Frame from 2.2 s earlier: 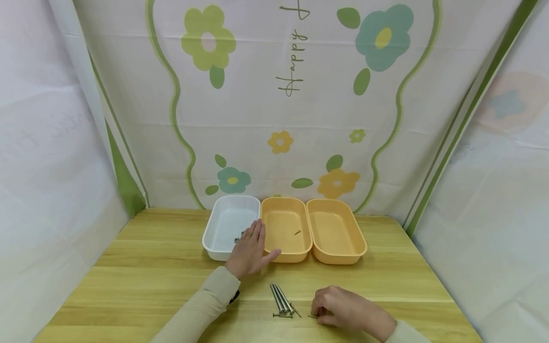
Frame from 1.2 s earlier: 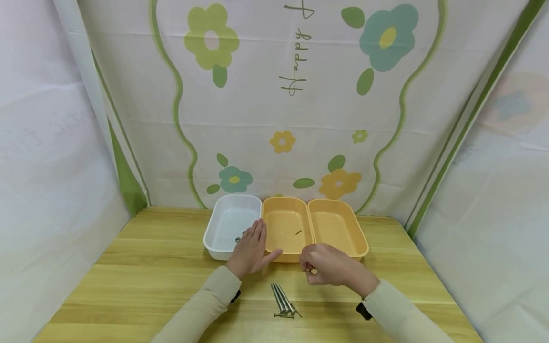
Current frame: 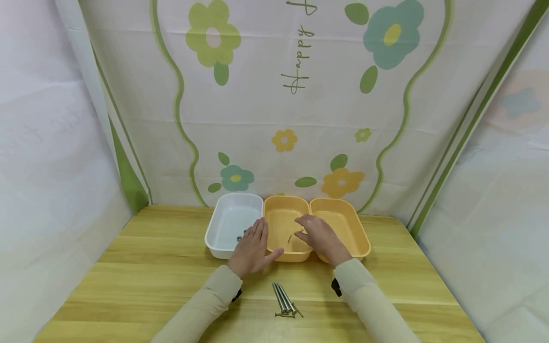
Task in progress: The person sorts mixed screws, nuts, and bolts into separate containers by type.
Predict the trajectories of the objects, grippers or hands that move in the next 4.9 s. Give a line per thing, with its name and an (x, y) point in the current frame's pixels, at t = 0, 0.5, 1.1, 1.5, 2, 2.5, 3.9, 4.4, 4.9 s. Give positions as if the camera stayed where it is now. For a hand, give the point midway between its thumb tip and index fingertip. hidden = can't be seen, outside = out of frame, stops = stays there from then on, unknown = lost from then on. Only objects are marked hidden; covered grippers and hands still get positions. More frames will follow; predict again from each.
small brass screw: (298, 311) (298, 311) (298, 311) (298, 311) (298, 311) (297, 299) (304, 243) (279, 246) (279, 246)
right hand: (296, 232) (290, 240) (295, 281) (299, 307) (298, 315) (301, 304) (305, 245) (298, 233) (293, 240)

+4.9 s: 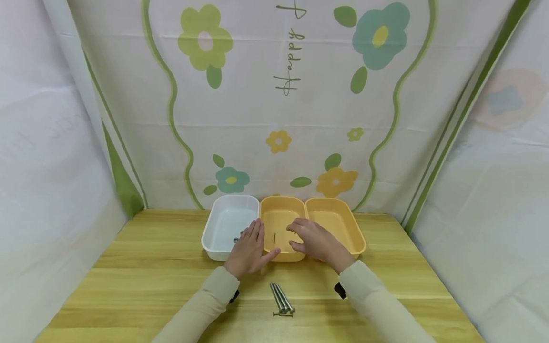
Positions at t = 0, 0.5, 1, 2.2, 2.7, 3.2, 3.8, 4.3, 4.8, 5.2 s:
small brass screw: (287, 315) (287, 315) (287, 315) (286, 318) (286, 317) (287, 312) (295, 273) (290, 240) (288, 230) (264, 226)
right hand: (289, 239) (293, 255) (291, 289) (285, 326) (285, 322) (292, 317) (299, 277) (293, 245) (288, 233) (286, 230)

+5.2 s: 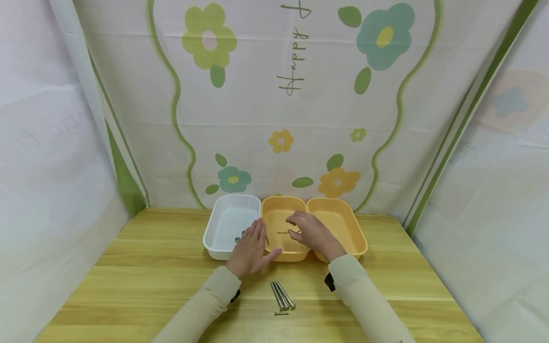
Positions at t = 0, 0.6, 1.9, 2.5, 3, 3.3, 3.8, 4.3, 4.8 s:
small brass screw: (281, 313) (281, 313) (281, 313) (281, 316) (285, 309) (291, 286) (295, 253) (289, 233) (276, 240)
right hand: (288, 230) (290, 255) (285, 322) (280, 325) (290, 315) (295, 291) (297, 259) (291, 238) (286, 229)

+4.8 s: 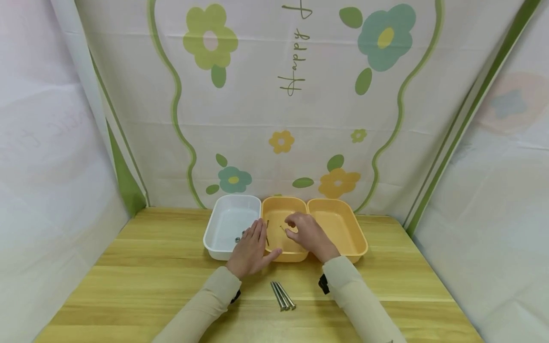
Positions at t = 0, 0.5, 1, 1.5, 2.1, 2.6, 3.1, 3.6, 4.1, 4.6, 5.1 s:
right hand: (286, 230) (297, 221) (320, 222) (344, 226) (353, 235) stops

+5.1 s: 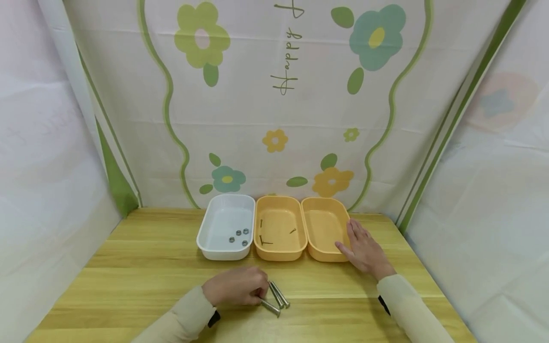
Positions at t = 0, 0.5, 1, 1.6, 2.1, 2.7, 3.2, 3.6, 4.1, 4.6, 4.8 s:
long silver bolt: (268, 304) (280, 288) (296, 258) (316, 234) (319, 233) (323, 247) hidden hidden hidden hidden hidden
left hand: (259, 305) (270, 289) (286, 260) (307, 238) (311, 236) (313, 226) (295, 243) (276, 278) (269, 296) stops

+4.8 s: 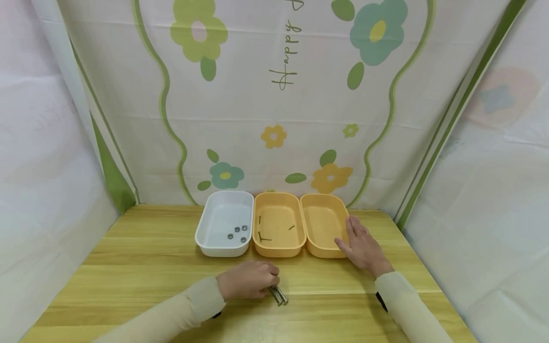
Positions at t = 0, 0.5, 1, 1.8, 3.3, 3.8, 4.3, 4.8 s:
long silver bolt: (274, 293) (273, 298) (277, 279) (300, 234) (311, 221) stops
left hand: (268, 295) (261, 297) (267, 281) (290, 236) (321, 220) (305, 219) (289, 252) (279, 283)

